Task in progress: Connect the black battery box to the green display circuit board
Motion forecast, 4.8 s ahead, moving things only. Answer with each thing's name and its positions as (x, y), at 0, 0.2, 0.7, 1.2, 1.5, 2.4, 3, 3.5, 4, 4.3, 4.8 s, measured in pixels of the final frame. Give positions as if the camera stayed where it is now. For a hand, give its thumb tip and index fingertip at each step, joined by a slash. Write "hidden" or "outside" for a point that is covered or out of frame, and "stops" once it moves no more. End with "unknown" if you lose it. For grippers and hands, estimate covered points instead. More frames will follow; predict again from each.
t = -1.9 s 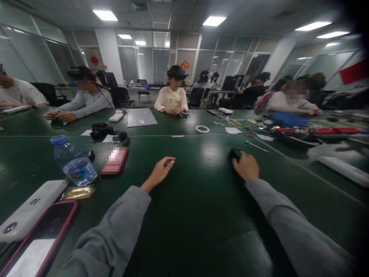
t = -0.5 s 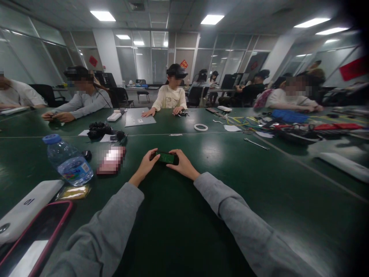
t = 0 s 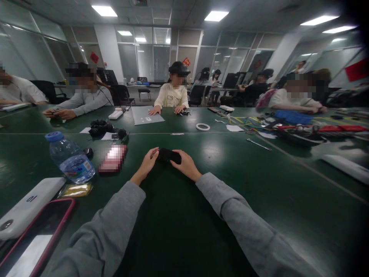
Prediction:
black battery box: (170, 155) (168, 156) (166, 157) (183, 142) (180, 149) stops
right hand: (173, 162)/(173, 151) (173, 163)/(171, 152) (170, 165)/(170, 152) (185, 150)/(189, 141) (183, 154)/(185, 146) (178, 159)/(173, 159) (175, 162)/(171, 162) (163, 174)/(167, 163) (164, 171)/(167, 164) stops

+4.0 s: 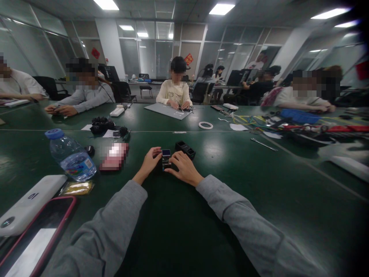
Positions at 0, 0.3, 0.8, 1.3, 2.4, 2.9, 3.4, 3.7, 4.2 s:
right hand: (166, 171)/(169, 163) (167, 170)/(169, 163) (168, 169)/(168, 162) (169, 167)/(168, 160) (169, 167)/(170, 150) (174, 163)/(171, 151) (177, 157)/(175, 149) (190, 149)/(190, 144) (186, 152)/(188, 146)

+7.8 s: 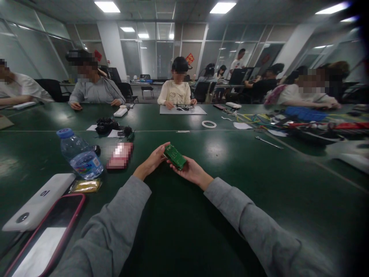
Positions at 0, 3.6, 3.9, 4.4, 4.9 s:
black battery box: hidden (267, 161) (176, 158) (175, 161) (174, 161)
green display circuit board: hidden (271, 157) (176, 154) (174, 157) (174, 157)
left hand: (166, 148)/(170, 143) (170, 154)/(171, 150) (166, 149)/(168, 146) (168, 149)/(172, 151) (168, 148)/(172, 151)
right hand: (180, 155)/(172, 156) (254, 158)/(260, 155) (182, 162)/(179, 151) (177, 166)/(177, 152) (177, 165)/(179, 151)

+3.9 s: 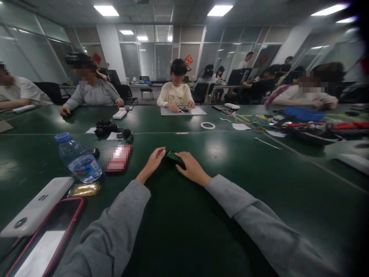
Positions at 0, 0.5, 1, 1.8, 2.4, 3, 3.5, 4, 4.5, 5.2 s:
black battery box: (175, 161) (173, 164) (173, 164) (173, 162) (183, 159) (177, 155) (177, 158) (172, 158) (172, 158) (178, 156)
left hand: (165, 152)/(167, 149) (166, 152)/(171, 154) (166, 151)/(170, 154) (165, 151)/(170, 153) (166, 152)/(169, 149) (169, 156)/(169, 149) (168, 155)/(168, 148) (170, 158)/(169, 149) (170, 162)/(169, 151) (168, 157)/(163, 144)

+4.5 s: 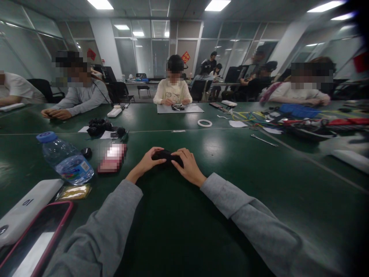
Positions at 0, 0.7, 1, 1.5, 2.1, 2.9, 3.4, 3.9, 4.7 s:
black battery box: (167, 157) (173, 155) (193, 142) (185, 149) (184, 149) stops
left hand: (165, 161)/(164, 150) (163, 156)/(158, 142) (164, 158)/(161, 144) (165, 161)/(163, 147) (164, 160)/(165, 149) (162, 158)/(164, 148) (161, 157)/(163, 147) stops
right hand: (174, 162)/(173, 154) (176, 159)/(179, 149) (194, 146)/(201, 141) (186, 153)/(191, 146) stops

